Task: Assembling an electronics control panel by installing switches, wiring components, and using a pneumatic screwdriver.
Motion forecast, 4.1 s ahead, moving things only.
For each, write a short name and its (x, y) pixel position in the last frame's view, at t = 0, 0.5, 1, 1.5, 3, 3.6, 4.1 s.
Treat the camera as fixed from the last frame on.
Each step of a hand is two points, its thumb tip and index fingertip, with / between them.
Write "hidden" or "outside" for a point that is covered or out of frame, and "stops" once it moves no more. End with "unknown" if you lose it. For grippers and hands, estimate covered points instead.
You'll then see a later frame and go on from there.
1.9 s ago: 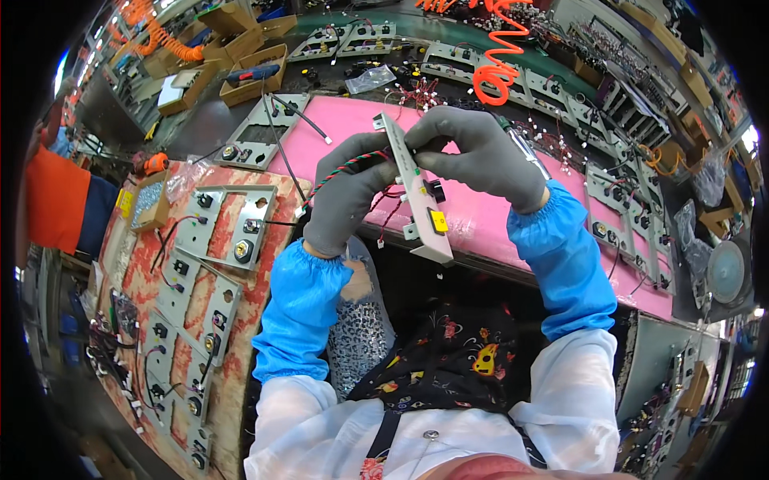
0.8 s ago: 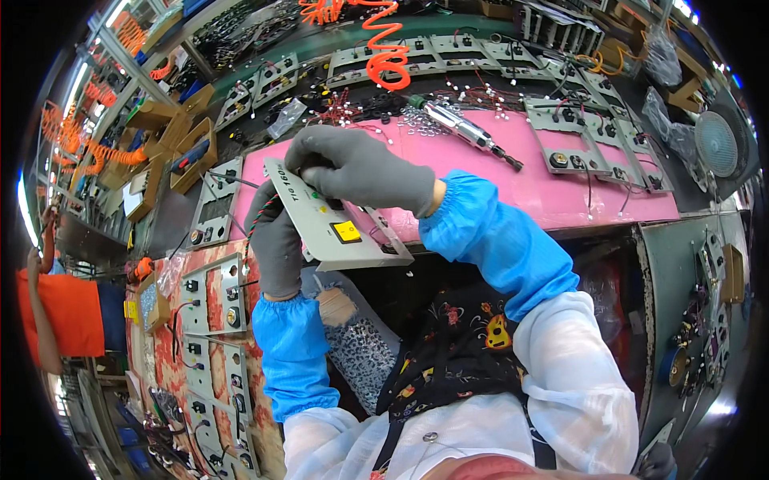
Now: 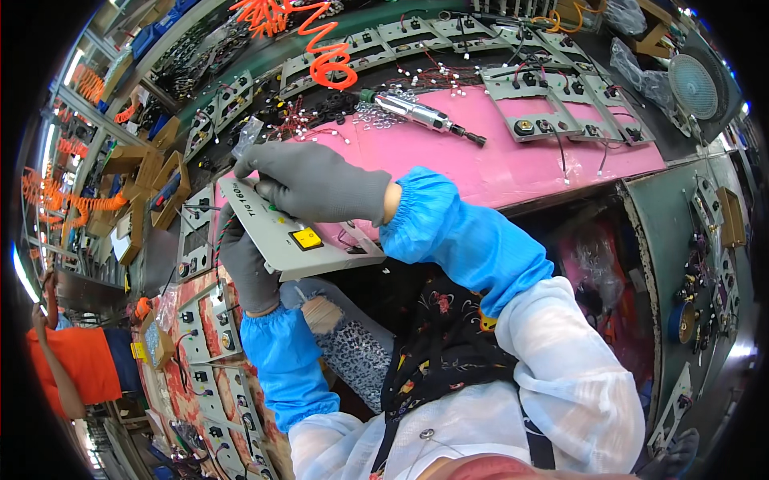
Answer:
grey metal control panel: (292, 230) (292, 229) (306, 210) (307, 207) (303, 219) (299, 228) (286, 247)
silver pneumatic screwdriver: (418, 114) (418, 114) (418, 114) (411, 108) (346, 82) (383, 67) (448, 97)
left hand: (255, 216)/(243, 196) (255, 215)/(241, 195) (274, 195)/(263, 175) (275, 191)/(265, 172) (268, 203)/(258, 185) (265, 218)/(256, 195) (273, 282)/(257, 255)
right hand: (257, 188)/(246, 173) (264, 189)/(269, 179) (386, 99)/(400, 87) (401, 126)/(390, 94) (331, 57)/(321, 62) (369, 39)/(366, 38) (447, 111)/(448, 80)

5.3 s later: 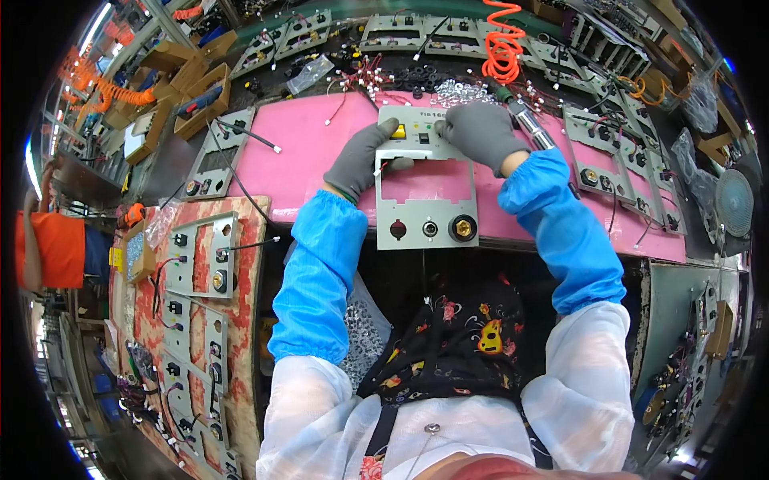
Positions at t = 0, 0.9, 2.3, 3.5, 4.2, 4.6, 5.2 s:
small black and yellow knob: hidden hidden (466, 129) (454, 140) (454, 140) (452, 135) (456, 131)
right hand: (441, 128)/(458, 131) (368, 59)/(353, 57) (470, 142)/(460, 122) (464, 148)/(451, 134) (464, 150)/(450, 137) (443, 133)/(464, 132) (457, 139)/(445, 130)

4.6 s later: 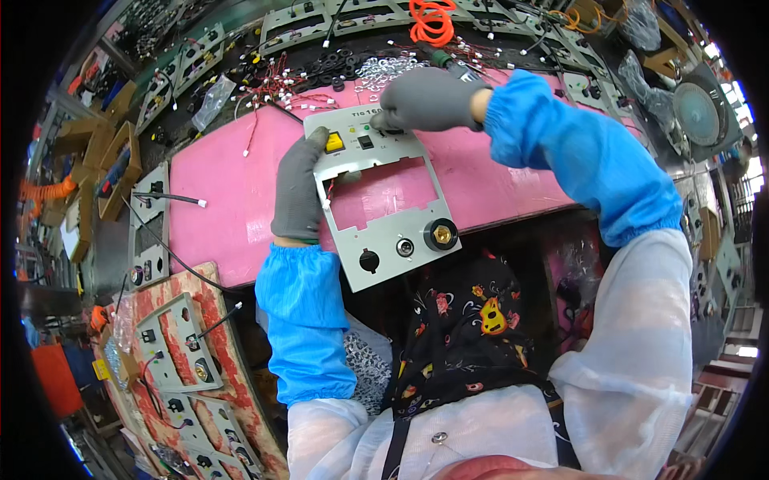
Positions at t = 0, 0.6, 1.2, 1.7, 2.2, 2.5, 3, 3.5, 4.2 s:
grey metal control panel: (379, 194) (379, 181) (407, 150) (373, 177) (352, 178) stops
left hand: (320, 128)/(342, 131) (314, 125)/(336, 125) (384, 80)/(373, 68) (249, 88)/(246, 89) (236, 83)/(252, 66) (213, 85)/(230, 72) (239, 79)/(238, 75) (211, 4)/(214, 4) (391, 166)/(399, 154)
right hand: (380, 124)/(405, 116) (399, 127)/(382, 121) (402, 230)/(422, 170) (430, 230)/(434, 192) (460, 167)/(459, 143) (451, 160)/(451, 143) (438, 173)/(436, 149) (421, 161)/(424, 155) (472, 114)/(471, 106)

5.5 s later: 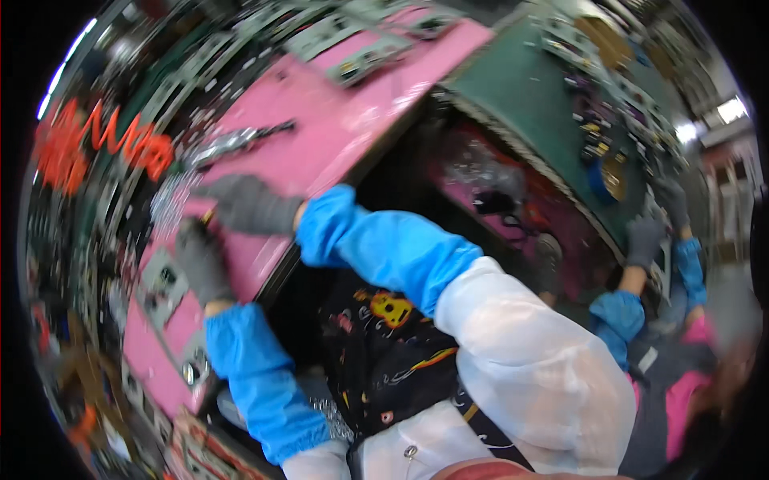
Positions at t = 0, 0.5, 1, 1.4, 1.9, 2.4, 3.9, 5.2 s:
black socket with brass stud: (204, 221) (212, 212) (207, 218) (211, 213) (214, 216) (213, 215) (307, 329) (312, 317)
left hand: (210, 227)/(203, 224) (192, 207)/(209, 214) (199, 217)/(202, 215) (192, 208)/(208, 217) (195, 205)/(207, 214) (199, 206)/(197, 214) (285, 332)/(299, 310) (300, 328)/(308, 311)
right hand: (219, 214)/(195, 202) (231, 196)/(207, 190) (226, 208)/(206, 200) (227, 198)/(208, 188) (228, 202)/(206, 188) (226, 219)/(216, 204) (310, 343)/(316, 327) (331, 379)/(328, 356)

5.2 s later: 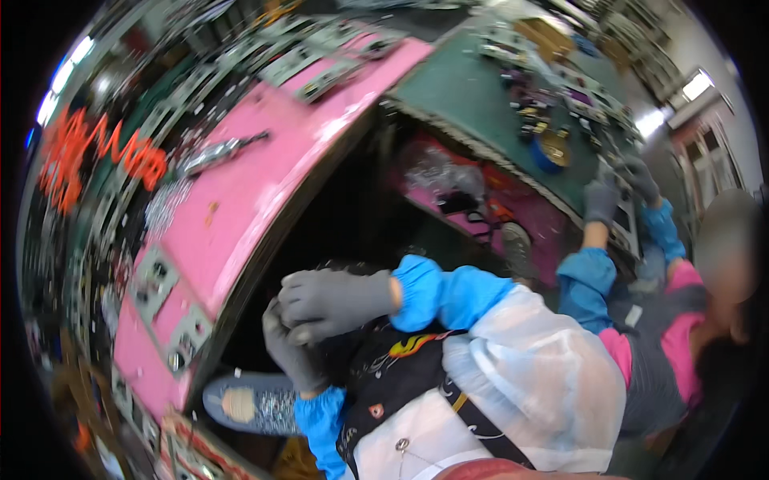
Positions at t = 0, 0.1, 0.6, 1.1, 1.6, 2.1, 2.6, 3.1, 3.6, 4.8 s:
black socket with brass stud: (288, 303) (289, 303) (282, 309) (276, 315) (271, 321) (235, 333) (221, 320) (246, 322) (246, 324) (197, 293)
black plastic socket collar: hidden hidden hidden hidden hidden (176, 303) (187, 316) (198, 327) (201, 328) (200, 297)
left hand: (278, 312)/(284, 298) (274, 307)/(283, 293) (264, 313)/(281, 298) (264, 318)/(293, 321) (255, 326)/(275, 323) (226, 345)/(241, 337) (225, 336)/(242, 341) (247, 329)/(246, 318) (245, 333)/(245, 321) (187, 313)/(205, 292)
right hand: (303, 347)/(301, 328) (302, 332)/(296, 321) (282, 304)/(261, 287) (289, 322)/(269, 315) (282, 310)/(262, 303) (183, 302)/(168, 307) (195, 320)/(182, 318) (205, 328)/(191, 326) (210, 326)/(192, 327) (179, 283)/(158, 293)

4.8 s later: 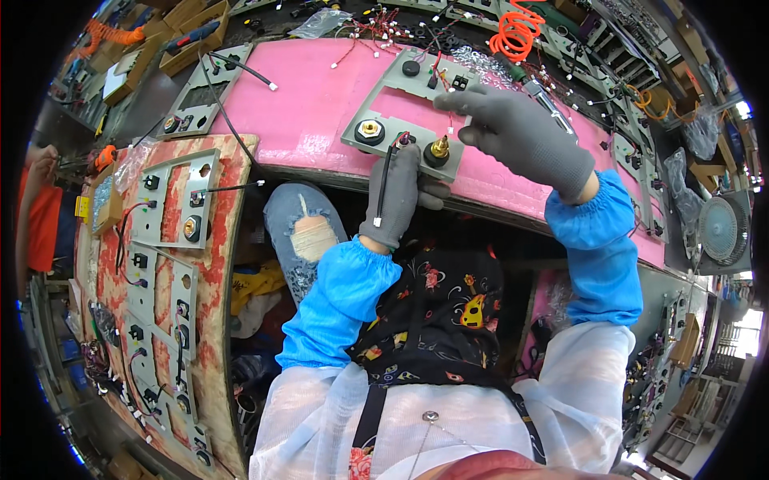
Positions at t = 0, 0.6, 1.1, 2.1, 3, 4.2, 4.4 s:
grey metal control panel: (411, 115) (415, 109) (435, 113) (419, 106) (421, 109) (416, 90) (429, 87)
black socket with brass stud: (439, 151) (434, 154) (428, 153) (398, 133) (410, 141) hidden hidden
black plastic socket collar: (435, 156) (432, 158) (429, 158) (398, 138) (409, 145) hidden hidden
left hand: (412, 144)/(437, 157) (409, 147)/(432, 163) (408, 146)/(422, 152) (386, 131)/(404, 134) (395, 138)/(407, 140) (404, 163)/(404, 143) (407, 165)/(404, 143)
right hand: (465, 137)/(439, 108) (441, 157)/(444, 144) (498, 141)/(506, 135) (618, 404)/(623, 397) (636, 329)/(639, 320) (425, 168)/(421, 150) (418, 150)/(418, 135)

